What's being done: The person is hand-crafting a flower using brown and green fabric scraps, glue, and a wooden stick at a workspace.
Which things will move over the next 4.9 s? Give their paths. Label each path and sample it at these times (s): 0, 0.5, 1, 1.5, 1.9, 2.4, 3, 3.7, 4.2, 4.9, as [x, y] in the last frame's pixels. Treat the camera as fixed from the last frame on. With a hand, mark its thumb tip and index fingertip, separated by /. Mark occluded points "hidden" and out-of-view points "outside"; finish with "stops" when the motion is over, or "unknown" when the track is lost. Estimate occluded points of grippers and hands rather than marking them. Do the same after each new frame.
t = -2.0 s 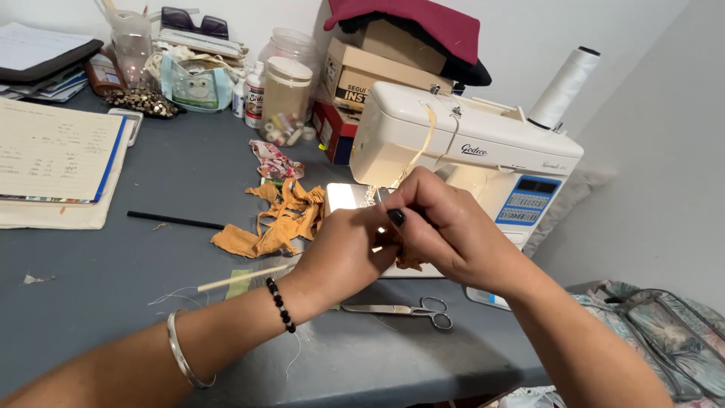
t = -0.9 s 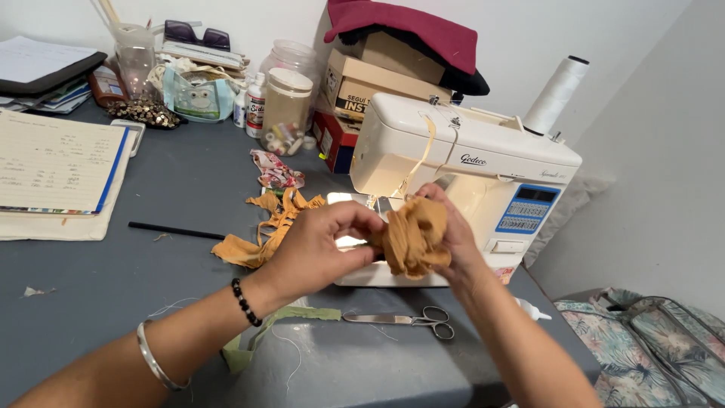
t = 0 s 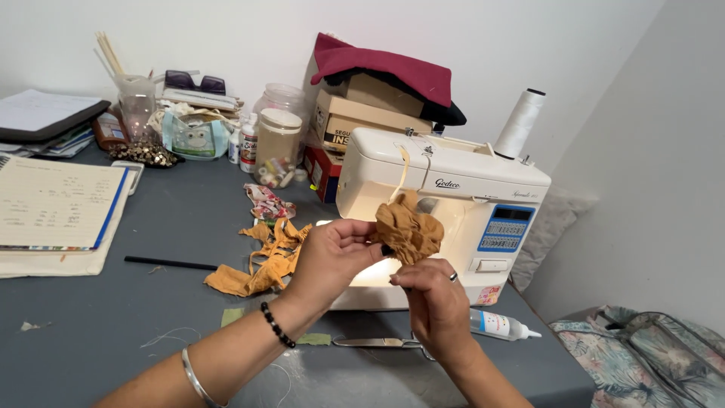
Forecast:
brown fabric flower on wooden stick: [408, 231] [402, 230] [395, 256] [398, 284] [405, 285] [393, 263] [392, 266] [386, 286] [383, 281] [350, 248]
left hand: [388, 251]/[384, 230] [382, 252]/[381, 229] [375, 273]/[378, 253] [368, 291]/[378, 267] [373, 299]/[384, 285] [363, 282]/[376, 270] [369, 286]/[376, 282] [365, 307]/[372, 302] [352, 302]/[362, 295] [323, 271]/[319, 251]
right hand: [404, 280]/[401, 278] [419, 257]/[409, 256] [407, 234]/[398, 236] [395, 251]/[385, 251] [407, 228]/[393, 228] [405, 286]/[408, 277] [392, 291]/[403, 277] [408, 279]/[413, 290] [391, 314]/[404, 321] [416, 277]/[410, 275]

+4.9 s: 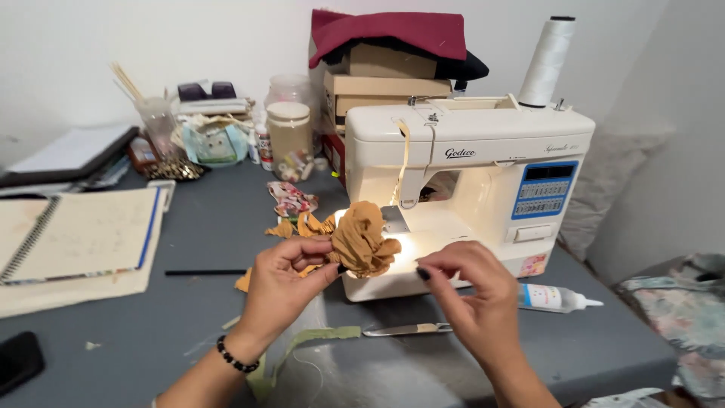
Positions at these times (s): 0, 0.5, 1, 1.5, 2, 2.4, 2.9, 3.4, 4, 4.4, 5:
brown fabric flower on wooden stick: [362, 240] [376, 240] [380, 240] [378, 241] [379, 245] [363, 222] [351, 214] [371, 227] [422, 386] [401, 406] [401, 354]
white sewing thread: hidden hidden hidden hidden hidden hidden hidden hidden [385, 315] [407, 326] [405, 397]
left hand: [338, 268]/[332, 247] [354, 274]/[346, 252] [355, 271]/[346, 250] [356, 273]/[348, 255] [364, 278]/[354, 259] [347, 251]/[335, 233] [342, 241]/[324, 226] [352, 258]/[340, 240] [388, 400]/[394, 393] outside/[373, 406] [371, 372]/[363, 374]
right hand: [428, 267]/[421, 265] [398, 264]/[402, 264] [404, 270]/[414, 258] [414, 249]/[418, 238] [404, 247]/[411, 242] [400, 257]/[394, 235] [384, 254]/[387, 275] [388, 256]/[387, 278] [386, 301]/[399, 292] [410, 340]/[419, 333] outside/[424, 405]

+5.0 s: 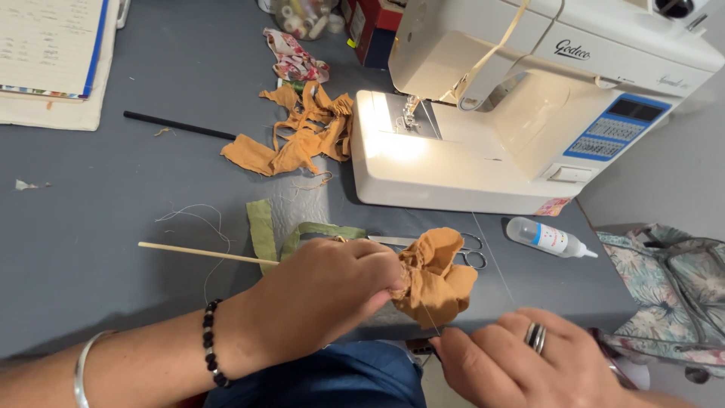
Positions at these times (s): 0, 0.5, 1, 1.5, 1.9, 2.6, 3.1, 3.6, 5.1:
brown fabric flower on wooden stick: [433, 278] [444, 230] [426, 182] [426, 179] [415, 183] [439, 284] [415, 204] [439, 169] [380, 193]
white sewing thread: [433, 324] [417, 294] [428, 250] [452, 218] [449, 217] [442, 213] [431, 223] [421, 231] [430, 208]
left hand: [391, 288]/[385, 290] [402, 246]/[403, 248] [395, 210]/[383, 191] [392, 212]/[375, 190] [382, 219]/[371, 207] [398, 289]/[404, 299] [377, 213]/[372, 225] [407, 188]/[411, 180] [364, 225]/[373, 232]
right hand: [446, 345]/[455, 337] [416, 321]/[423, 318] [444, 275]/[440, 276] [469, 228]/[464, 242] [460, 199]/[456, 214] [466, 192]/[464, 182] [476, 225]/[480, 215] [422, 253]/[432, 260] [400, 243]/[391, 236]

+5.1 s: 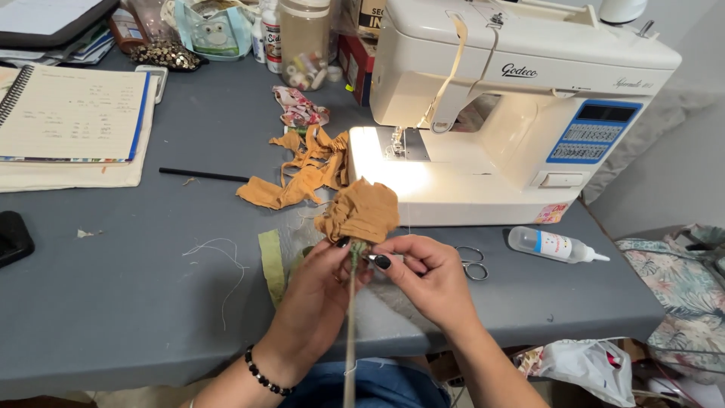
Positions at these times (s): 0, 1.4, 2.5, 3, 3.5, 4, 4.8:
brown fabric flower on wooden stick: [360, 215] [328, 243] [322, 290] [314, 276] [312, 283] [308, 293] [309, 298]
white sewing thread: [409, 224] [401, 229] [401, 236] [397, 237] [395, 238] [393, 236] [394, 245]
left hand: [348, 245]/[356, 251] [348, 341]/[375, 258] [297, 303]/[330, 273] [290, 287]/[290, 285] [282, 302]/[303, 288] [265, 318]/[282, 309] [310, 266]/[284, 283]
right hand: [383, 259]/[376, 254] [367, 297]/[369, 301] [347, 319]/[350, 283] [348, 301]/[353, 290] [348, 301]/[349, 291] [343, 303]/[344, 292] [351, 297]/[341, 295]

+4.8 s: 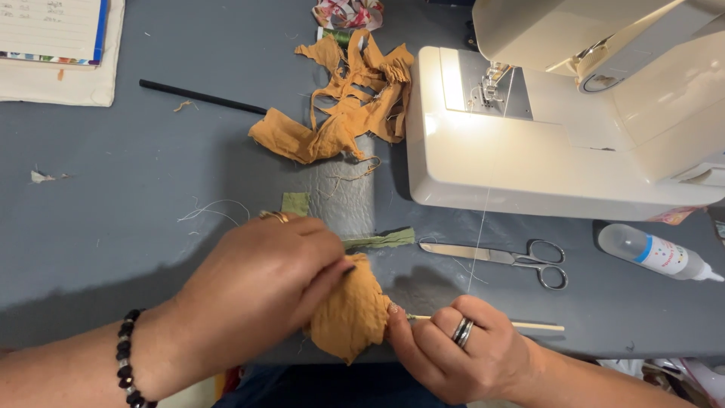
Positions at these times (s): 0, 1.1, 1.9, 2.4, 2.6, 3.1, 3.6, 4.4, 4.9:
brown fabric flower on wooden stick: [349, 311] [382, 310] [371, 290] [376, 293] [378, 286] [386, 278] [362, 288] [369, 304] [368, 290]
white sewing thread: [476, 255] [463, 228] [463, 225] [465, 223] [466, 223] [467, 223] [464, 224] [467, 227] [470, 227]
left hand: [352, 265]/[315, 280] [371, 343]/[365, 330] [347, 319]/[373, 320] [328, 331]/[354, 326] [347, 306]/[365, 290] [365, 303]/[382, 311] [324, 339]/[312, 330] [328, 291]/[352, 298] [350, 339]/[377, 318]
right hand: [406, 318]/[392, 311] [394, 316]/[394, 298] [406, 306]/[397, 298] [406, 305]/[398, 292] [404, 301]/[397, 288] [407, 297]/[398, 287] [404, 299]/[401, 295] [398, 313]/[404, 303] [397, 318]/[410, 307]

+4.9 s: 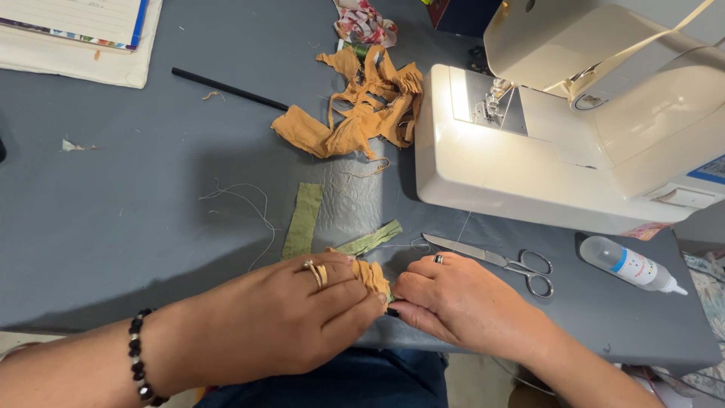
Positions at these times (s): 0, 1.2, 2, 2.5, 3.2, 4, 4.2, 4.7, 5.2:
brown fabric flower on wooden stick: [369, 279] [361, 274] [374, 293] [386, 299] [399, 257] [461, 250] [448, 209] [413, 194] [328, 209]
white sewing thread: [463, 229] [459, 231] [466, 240] [526, 246] [527, 230] [451, 241] [435, 244] [432, 237] hidden
left hand: [354, 317]/[380, 300] [351, 304]/[362, 297] [378, 307]/[353, 282] [369, 274]/[378, 263] [346, 220]/[369, 249] [407, 215]/[432, 238] [410, 204]/[455, 123] [352, 179]/[368, 197] [323, 226]/[309, 199]
right hand: [393, 309]/[405, 301] [387, 318]/[382, 298] [383, 313]/[383, 294] [466, 317]/[464, 317] [466, 300]/[464, 295] [443, 258]/[455, 264] [437, 270]/[442, 267] [455, 268]/[449, 257] [455, 291]/[445, 288]

